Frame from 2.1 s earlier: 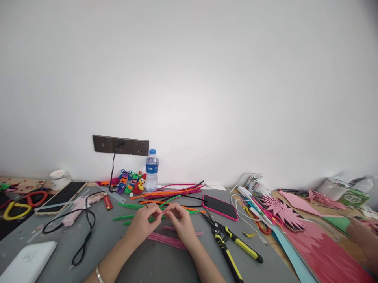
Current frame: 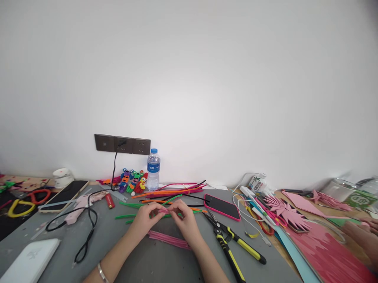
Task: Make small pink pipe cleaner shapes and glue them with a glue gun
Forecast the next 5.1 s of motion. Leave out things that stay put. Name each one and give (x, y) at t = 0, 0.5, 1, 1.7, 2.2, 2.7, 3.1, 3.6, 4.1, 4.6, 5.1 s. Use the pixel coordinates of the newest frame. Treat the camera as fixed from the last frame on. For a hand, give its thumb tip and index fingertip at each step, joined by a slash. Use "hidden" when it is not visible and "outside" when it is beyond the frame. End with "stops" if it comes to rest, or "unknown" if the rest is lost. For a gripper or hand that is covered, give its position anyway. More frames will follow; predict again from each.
pink pipe cleaner piece: (164, 211) (164, 212) (164, 213) (165, 217) (165, 224) (164, 221) (163, 227) stops
pink pipe cleaner piece: (168, 211) (167, 213) (167, 214) (167, 217) (167, 224) (171, 204) (171, 203) (165, 210) (171, 221) (172, 208) (171, 212)
left hand: (164, 212)/(166, 212) (165, 214)/(165, 216) (164, 210)/(165, 215) (165, 211)/(166, 219) (167, 220)/(166, 228) (165, 214)/(165, 221) (168, 223)/(168, 221) (165, 211)/(163, 218) (166, 207)/(163, 216) (168, 212)/(164, 219) (169, 227)/(166, 232)
right hand: (171, 210)/(168, 212) (169, 213)/(166, 217) (169, 215)/(169, 216) (168, 216)/(168, 220) (168, 225)/(167, 229) (174, 208)/(174, 212) (171, 210)/(174, 212) (166, 218)/(167, 219) (170, 214)/(169, 216) (170, 210)/(170, 213) (167, 219)/(170, 220)

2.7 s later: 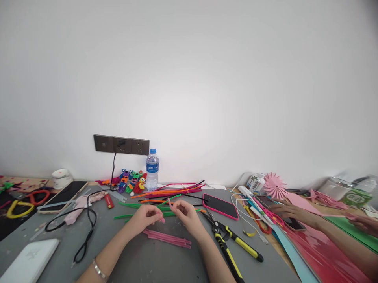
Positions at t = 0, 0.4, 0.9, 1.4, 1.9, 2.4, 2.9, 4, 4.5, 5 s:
pink pipe cleaner piece: (162, 220) (162, 227) stops
pink pipe cleaner piece: (169, 204) (170, 203) (163, 209) (170, 221) (170, 208) (170, 212) (172, 212) (171, 210) (164, 213) (162, 208)
left hand: (164, 214)/(164, 221) (167, 222)/(167, 220) (164, 211)/(162, 218) (164, 207)/(162, 215) (167, 212)/(163, 219) (168, 226)/(164, 232) (165, 217)/(164, 219) (162, 204)/(160, 207) (165, 208)/(162, 212) (160, 202)/(158, 206)
right hand: (172, 208)/(173, 212) (169, 210)/(172, 212) (165, 218)/(166, 219) (168, 214)/(168, 216) (169, 210)/(168, 212) (166, 219)/(169, 219) (169, 213)/(172, 214) (168, 209)/(171, 213) (165, 213)/(167, 218) (164, 213)/(168, 214)

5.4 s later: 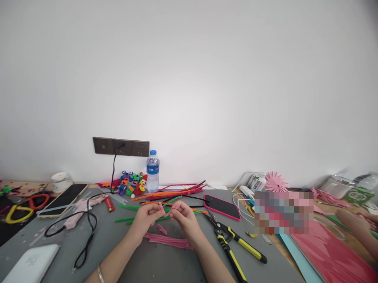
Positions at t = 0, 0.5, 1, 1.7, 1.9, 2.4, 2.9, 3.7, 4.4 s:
pink pipe cleaner piece: (165, 213) (168, 220) (169, 218) (169, 214) (168, 215) (169, 209) (166, 211) (165, 210) (171, 230)
left hand: (166, 209)/(164, 213) (173, 229)/(166, 231) (169, 216)/(168, 223) (166, 216)/(165, 228) (166, 216)/(166, 229) (169, 212)/(170, 213) (167, 209)/(168, 215) (167, 210)/(169, 218) (174, 240)/(172, 245)
right hand: (172, 209)/(173, 211) (169, 217)/(170, 217) (171, 215)/(173, 216) (172, 211)/(174, 214) (171, 211)/(173, 213) (173, 209)/(175, 212) (171, 215)/(169, 221) (170, 216)/(170, 218) (171, 241)/(172, 228)

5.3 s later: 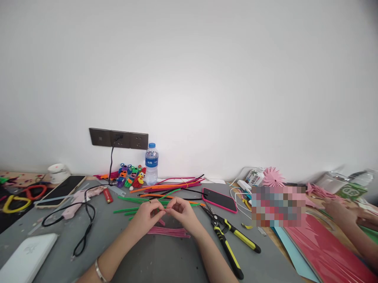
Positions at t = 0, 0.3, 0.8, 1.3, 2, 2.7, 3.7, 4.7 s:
pink pipe cleaner piece: (162, 222) (162, 222) (162, 222) (167, 206) (164, 206) (164, 207) (164, 211) hidden
pink pipe cleaner piece: (165, 209) (165, 209) (155, 199) (159, 200) (161, 205) (162, 205) stops
left hand: (165, 210)/(163, 218) (165, 211)/(162, 218) (156, 199)/(156, 204) (157, 199)/(160, 200) (163, 207)/(164, 208) (165, 208)/(166, 208) (165, 205)/(164, 209) (166, 210)/(165, 210)
right hand: (166, 209)/(169, 210) (165, 209)/(167, 211) (158, 221)/(161, 222) (166, 204)/(169, 209) (166, 205)/(167, 204) (166, 206)/(167, 211) (165, 207)/(167, 212) (170, 207)/(171, 209)

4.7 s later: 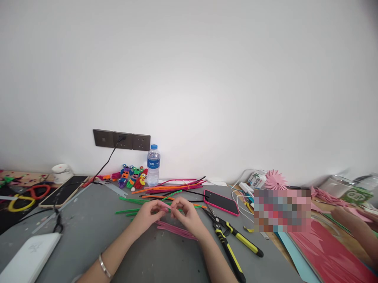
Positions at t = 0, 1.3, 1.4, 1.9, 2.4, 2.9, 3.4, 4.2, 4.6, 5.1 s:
pink pipe cleaner piece: (164, 209) (162, 205) (162, 204) (162, 202) (162, 202) (161, 203) (162, 204) (163, 205) stops
left hand: (168, 211)/(167, 212) (168, 208)/(167, 207) (167, 207)/(167, 206) (165, 204)/(165, 205) (164, 204)/(164, 204) (164, 203)/(162, 207) (165, 202)/(163, 206) (165, 202)/(163, 207) (166, 203)/(164, 209) (163, 198)/(164, 207)

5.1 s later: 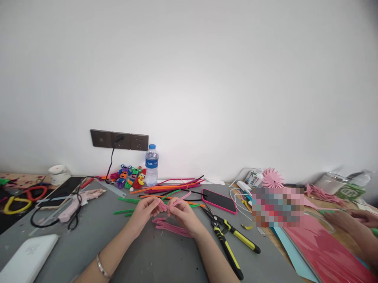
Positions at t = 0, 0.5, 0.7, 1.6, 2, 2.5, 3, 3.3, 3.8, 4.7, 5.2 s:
pink pipe cleaner piece: (163, 207) (163, 216) (162, 214) (162, 214) (162, 214) (162, 214) (162, 214) (162, 214) (162, 214) (162, 214) hidden
pink pipe cleaner piece: (177, 202) (178, 196) (173, 201) (173, 203) (172, 207) (172, 204) (171, 204) (168, 203) (164, 203) (167, 206) (167, 211)
left hand: (161, 198)/(162, 207) (164, 212)/(163, 217) (164, 204)/(165, 207) (169, 216)/(166, 224) (170, 222)/(166, 229) (167, 210)/(165, 212) (165, 208)/(165, 213) (165, 202)/(165, 204) (163, 198)/(161, 203) (167, 208)/(162, 210) (169, 219)/(164, 219)
right hand: (170, 208)/(171, 209) (180, 196)/(179, 198) (174, 200)/(173, 203) (171, 205)/(172, 205) (170, 210)/(170, 209) (172, 204)/(174, 203) (171, 204)/(174, 203) (169, 203)/(174, 205) (165, 205)/(167, 206) (170, 204)/(172, 205) (166, 211)/(169, 210)

